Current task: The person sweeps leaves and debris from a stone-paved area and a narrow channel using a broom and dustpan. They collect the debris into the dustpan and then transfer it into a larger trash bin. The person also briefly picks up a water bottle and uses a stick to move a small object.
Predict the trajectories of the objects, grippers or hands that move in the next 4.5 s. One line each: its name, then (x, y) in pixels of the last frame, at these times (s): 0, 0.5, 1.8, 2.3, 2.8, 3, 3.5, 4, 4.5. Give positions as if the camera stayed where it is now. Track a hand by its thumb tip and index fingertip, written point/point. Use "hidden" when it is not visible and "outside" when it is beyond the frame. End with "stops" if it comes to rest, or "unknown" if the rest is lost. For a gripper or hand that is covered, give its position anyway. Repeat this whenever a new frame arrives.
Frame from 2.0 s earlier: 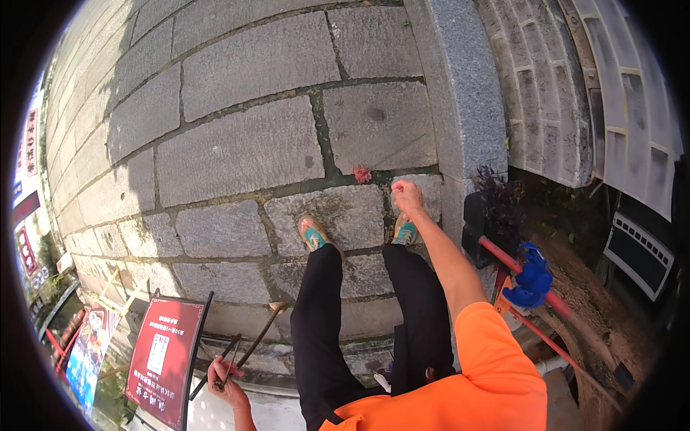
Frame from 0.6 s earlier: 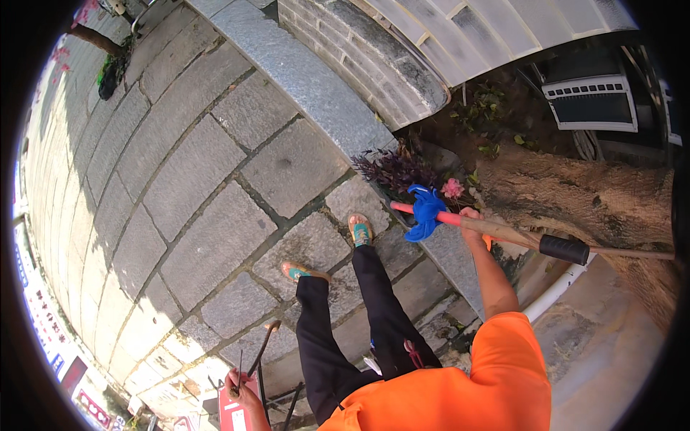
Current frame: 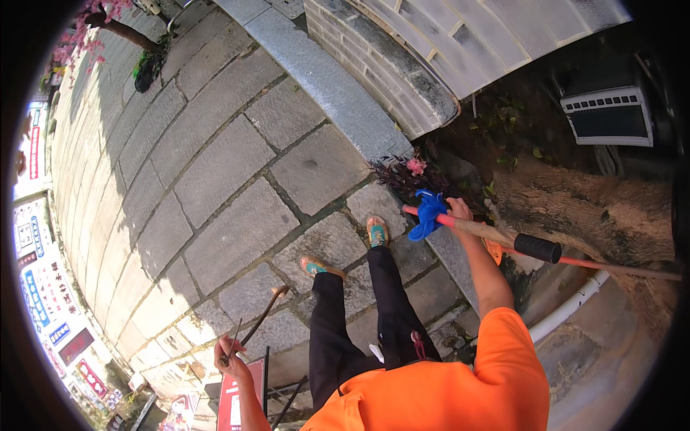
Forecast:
curved wooden stick: (254, 326) (180, 357) (191, 310) (214, 306) (249, 314) (253, 314) (269, 319) (270, 326) (256, 292)
left hand: (220, 341)/(227, 337) (148, 369)/(156, 355) (212, 330)/(185, 315) (226, 330)/(234, 320) (249, 328)/(244, 324) (251, 327)/(248, 322) (266, 320)/(266, 323) (267, 336)/(260, 325) (259, 323)/(258, 322)
right hand: (448, 212)/(448, 200) (399, 283)/(396, 274) (169, 287)/(185, 299) (205, 295)/(214, 298) (260, 314)/(274, 287) (258, 319)/(278, 292) (271, 321)/(294, 293) (267, 336)/(283, 308) (386, 308)/(389, 301)

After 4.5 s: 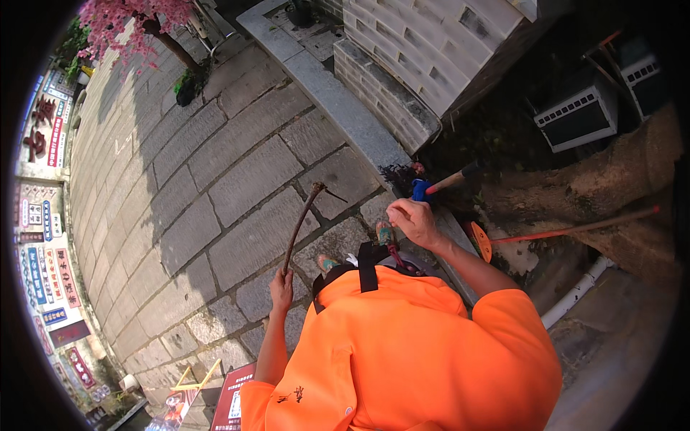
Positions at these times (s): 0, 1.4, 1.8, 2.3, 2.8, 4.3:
curved wooden stick: (291, 246) (213, 298) (191, 287) (159, 259) (118, 216) (99, 122)
long-handled dustpan with blue cloth tied on: (420, 192) (328, 210) (247, 165) (169, 120) (137, 116) (117, 64)
pink flower: (418, 168) (371, 182) (289, 137) (193, 101) (154, 106) (129, 63)
bunch of dark purple leafy twigs: (401, 176) (331, 186) (256, 147) (182, 107) (149, 104) (125, 60)
left hand: (290, 271)/(287, 274) (219, 299)/(226, 301) (199, 286)/(206, 287) (169, 252)/(173, 252) (124, 208)/(128, 209) (103, 119)/(103, 119)
right hand: (390, 214)/(392, 214) (328, 195)/(333, 195) (239, 152)/(244, 153) (163, 123)/(163, 123) (133, 118)/(132, 118) (114, 63)/(115, 62)

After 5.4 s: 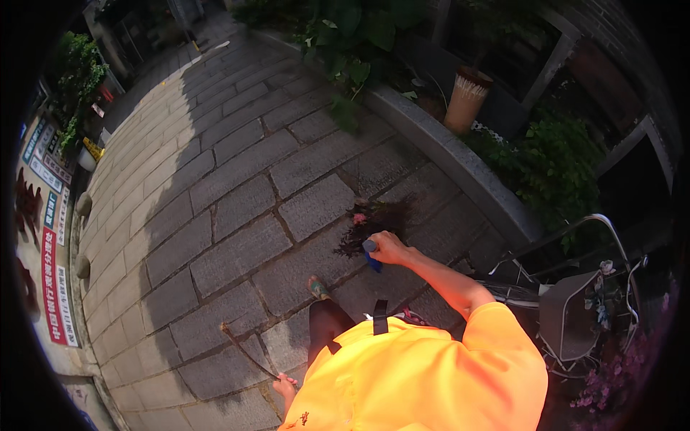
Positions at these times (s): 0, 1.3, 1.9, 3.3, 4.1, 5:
curved wooden stick: (260, 366) (176, 159) (176, 107) (177, 74) (184, 54) (195, 38)
long-handled dustpan with blue cloth tied on: (373, 251) (232, 80) (225, 61) (209, 35) (206, 24) (217, 8)
pink flower: (359, 219) (225, 75) (223, 57) (205, 35) (202, 24) (214, 9)
bunch of dark purple leafy twigs: (375, 223) (229, 75) (225, 57) (208, 33) (205, 22) (215, 8)
left hand: (281, 373)/(284, 377) (185, 157)/(187, 159) (179, 106)/(180, 108) (181, 73)/(182, 73) (187, 53)/(188, 53) (197, 38)/(198, 38)
right hand: (373, 254)/(376, 251) (235, 79)/(234, 79) (227, 59)/(227, 59) (211, 34)/(211, 34) (208, 23)/(208, 23) (219, 5)/(219, 5)

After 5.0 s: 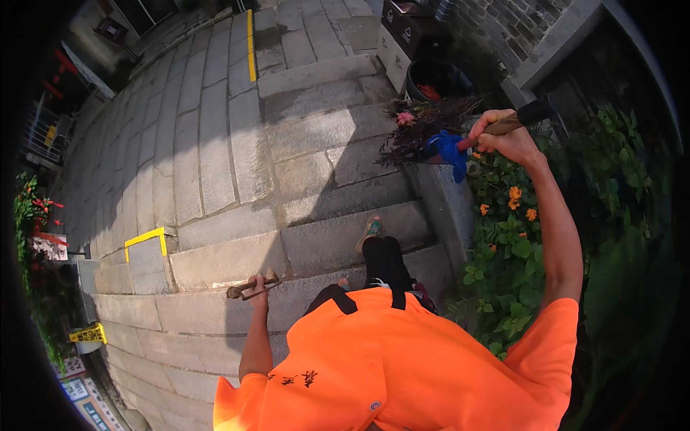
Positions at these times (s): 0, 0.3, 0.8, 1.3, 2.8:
curved wooden stick: (251, 286) (261, 217) (288, 137) (298, 97) (375, 18)
long-handled dustpan with blue cloth tied on: (448, 150) (464, 88) (453, 54) (434, 56) (420, 42)
pink flower: (404, 119) (429, 71) (434, 51) hidden hidden
bunch of dark purple leafy twigs: (425, 129) (444, 80) (441, 57) (427, 56) (421, 44)
left hand: (259, 276)/(264, 281) (273, 211)/(276, 219) (297, 138)/(298, 143) (304, 95)/(306, 99) (381, 27)/(377, 31)
right hand: (482, 137)/(479, 137) (491, 70)/(490, 68) (454, 48)/(454, 47) (422, 51)/(418, 53) (439, 40)/(441, 40)

